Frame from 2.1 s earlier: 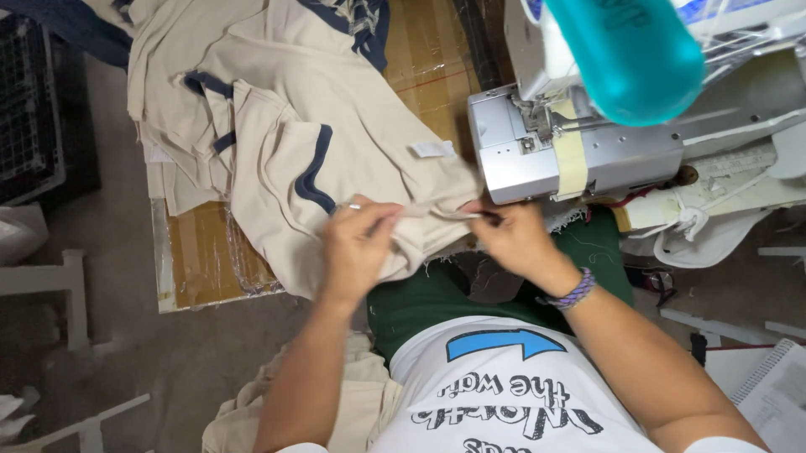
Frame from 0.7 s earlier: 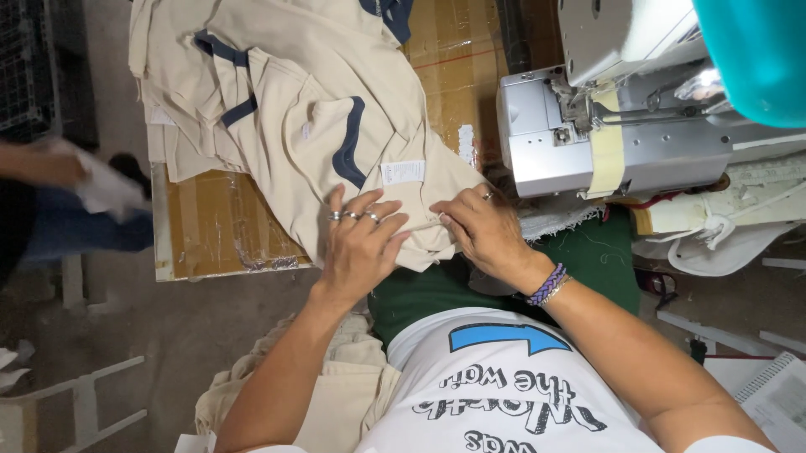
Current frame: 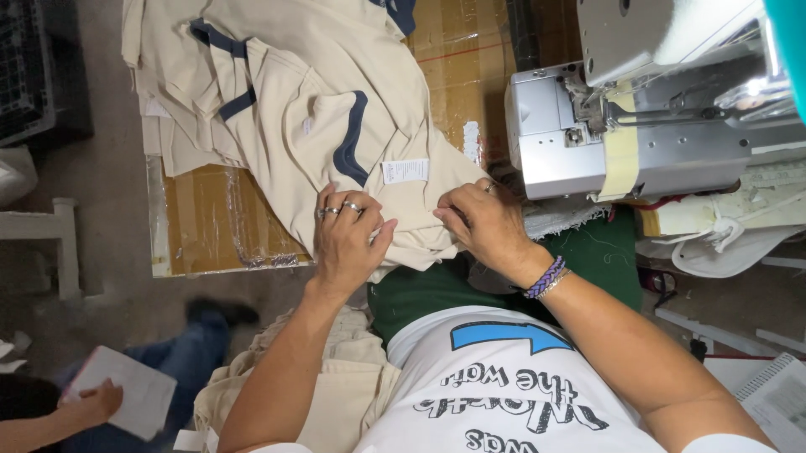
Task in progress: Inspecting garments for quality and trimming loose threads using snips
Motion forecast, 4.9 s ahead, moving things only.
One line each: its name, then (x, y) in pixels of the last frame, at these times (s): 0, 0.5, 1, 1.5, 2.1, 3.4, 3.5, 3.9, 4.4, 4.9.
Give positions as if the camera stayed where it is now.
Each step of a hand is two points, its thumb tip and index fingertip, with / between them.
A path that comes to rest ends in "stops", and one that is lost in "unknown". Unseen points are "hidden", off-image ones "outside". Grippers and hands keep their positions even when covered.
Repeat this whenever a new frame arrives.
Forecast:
beige T-shirt with navy trim: (350, 138) (351, 139) (347, 140) (327, 135) (372, 146) (395, 143) (392, 142) (379, 151) (407, 150) (434, 167)
left hand: (397, 218)/(373, 232) (387, 225)/(391, 222) (395, 230)/(392, 220) (380, 209)/(387, 208) (531, 112)/(500, 113) (552, 40)/(542, 55) (555, 40)/(542, 55) (546, 14)/(550, 2) (425, 249)/(436, 239) (441, 287)/(449, 278)
right hand: (438, 214)/(442, 209) (446, 212)/(445, 209) (438, 226)/(439, 214) (447, 230)/(449, 234) (591, 218)/(577, 230) (593, 209)/(601, 173) (594, 209)/(598, 174) (586, 217)/(593, 180) (544, 251)/(547, 252) (528, 261)/(494, 243)

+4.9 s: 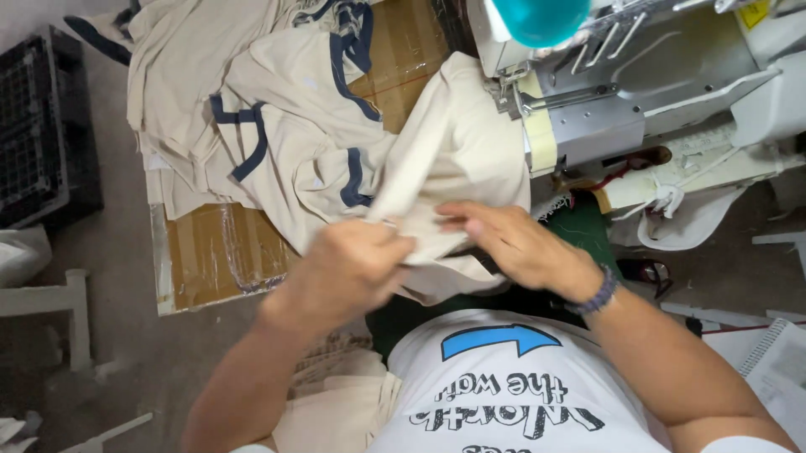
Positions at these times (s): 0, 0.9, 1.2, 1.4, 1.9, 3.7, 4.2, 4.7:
beige T-shirt with navy trim: (384, 164) (390, 175) (398, 169) (395, 171) (393, 171) (181, 170) (186, 173) (215, 187)
left hand: (406, 269)/(410, 257) (428, 251)/(463, 235) (455, 258)/(454, 238) (469, 274)/(462, 259) (453, 246)/(453, 241) unknown
right hand: (474, 231)/(450, 226) (458, 306)/(448, 302) (474, 290)/(473, 295) (466, 290)/(480, 297) (475, 268)/(483, 262) (507, 122)/(489, 111) (478, 150)/(474, 149) (500, 207)/(493, 210)

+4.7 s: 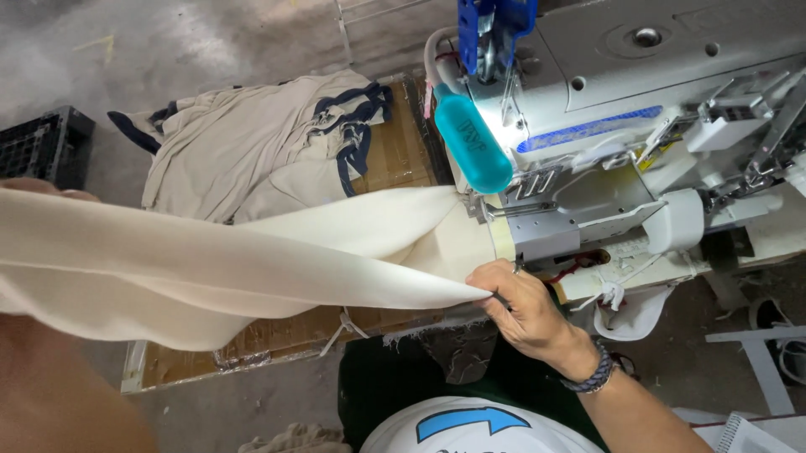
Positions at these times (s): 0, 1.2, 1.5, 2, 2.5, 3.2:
beige T-shirt with navy trim: (258, 267) (386, 253) (387, 264) (360, 228) (370, 251) (372, 249)
left hand: outside/(26, 220) (359, 217)/(363, 213) (409, 238)/(405, 245) (451, 276)/(451, 272) (420, 258)/(413, 259) (368, 242)/(365, 244)
right hand: (477, 295)/(471, 296) (479, 299)/(476, 289) (479, 296)/(478, 288) (481, 289)/(481, 293) (471, 293)/(478, 289) (486, 265)/(486, 263)

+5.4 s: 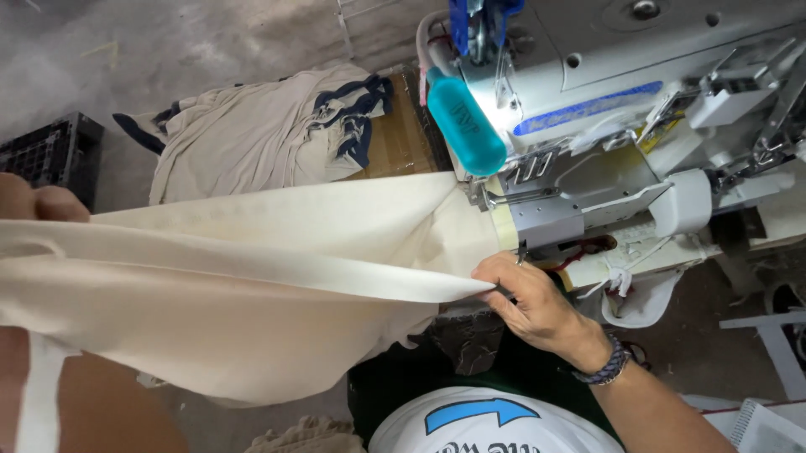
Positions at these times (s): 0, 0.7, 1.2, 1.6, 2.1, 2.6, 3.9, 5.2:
beige T-shirt with navy trim: (264, 283) (366, 276) (392, 274) (404, 283) (400, 283) (395, 289) (391, 303) (397, 273)
left hand: (24, 289)/outside (249, 196)/(248, 212) (343, 215)/(338, 215) (418, 245)/(417, 252) (467, 258)/(450, 263) (433, 202)/(435, 204) (441, 225)/(442, 226) (451, 257)/(459, 242)
right hand: (483, 290)/(476, 281) (479, 293)/(476, 284) (479, 294)/(477, 284) (484, 285)/(478, 283) (485, 277)/(478, 275) (508, 211)/(488, 195) (474, 239)/(475, 240) (486, 274)/(487, 272)

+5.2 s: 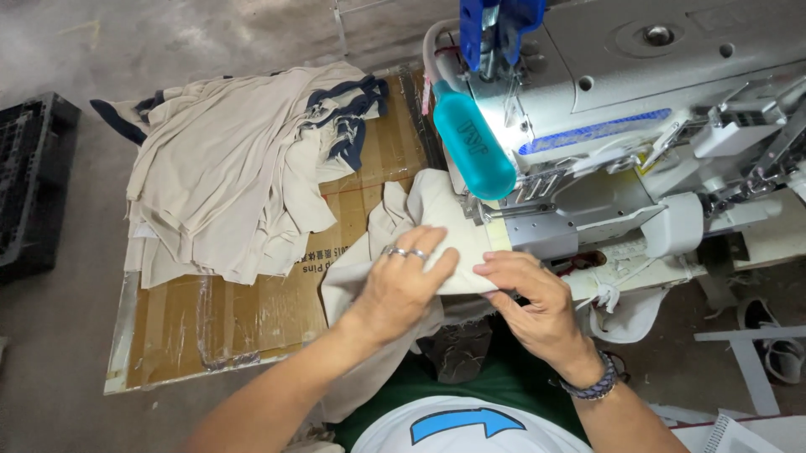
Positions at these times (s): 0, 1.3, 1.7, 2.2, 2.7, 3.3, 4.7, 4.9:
beige T-shirt with navy trim: (390, 283) (386, 292) (382, 288) (381, 291) (381, 312) (368, 361) (348, 330) (353, 328)
left hand: (446, 269)/(455, 255) (455, 281)/(448, 222) (460, 288)/(456, 232) (453, 253)/(449, 215) (451, 227)/(452, 217) (396, 279)/(377, 324) (214, 224)/(227, 238) (221, 224)/(234, 235)
right hand: (482, 288)/(483, 287) (483, 250)/(480, 249) (485, 252)/(481, 249) (484, 243)/(477, 239) (489, 243)/(488, 236) (446, 350)/(434, 268) (490, 353)/(496, 361) (495, 348)/(503, 356)

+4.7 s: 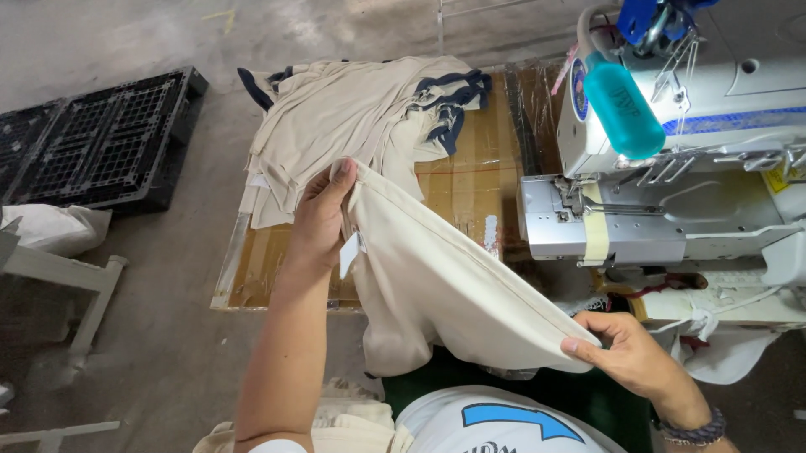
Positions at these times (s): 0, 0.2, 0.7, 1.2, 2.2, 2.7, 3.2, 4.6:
beige T-shirt with navy trim: (435, 283) (439, 283) (486, 292) (597, 338) (618, 357) (611, 359) (607, 357) (590, 355)
left hand: (349, 162)/(355, 177) (353, 164)/(360, 176) (392, 183)/(383, 210) (480, 264)/(495, 269) (566, 313)/(568, 337) (553, 312)/(568, 326) (555, 307)/(571, 326) (634, 440)/(622, 426)
right hand: (563, 341)/(566, 352) (567, 338)/(575, 348) (645, 331)/(630, 333) (753, 389)/(749, 402) outside outside outside (645, 388)/(642, 387)

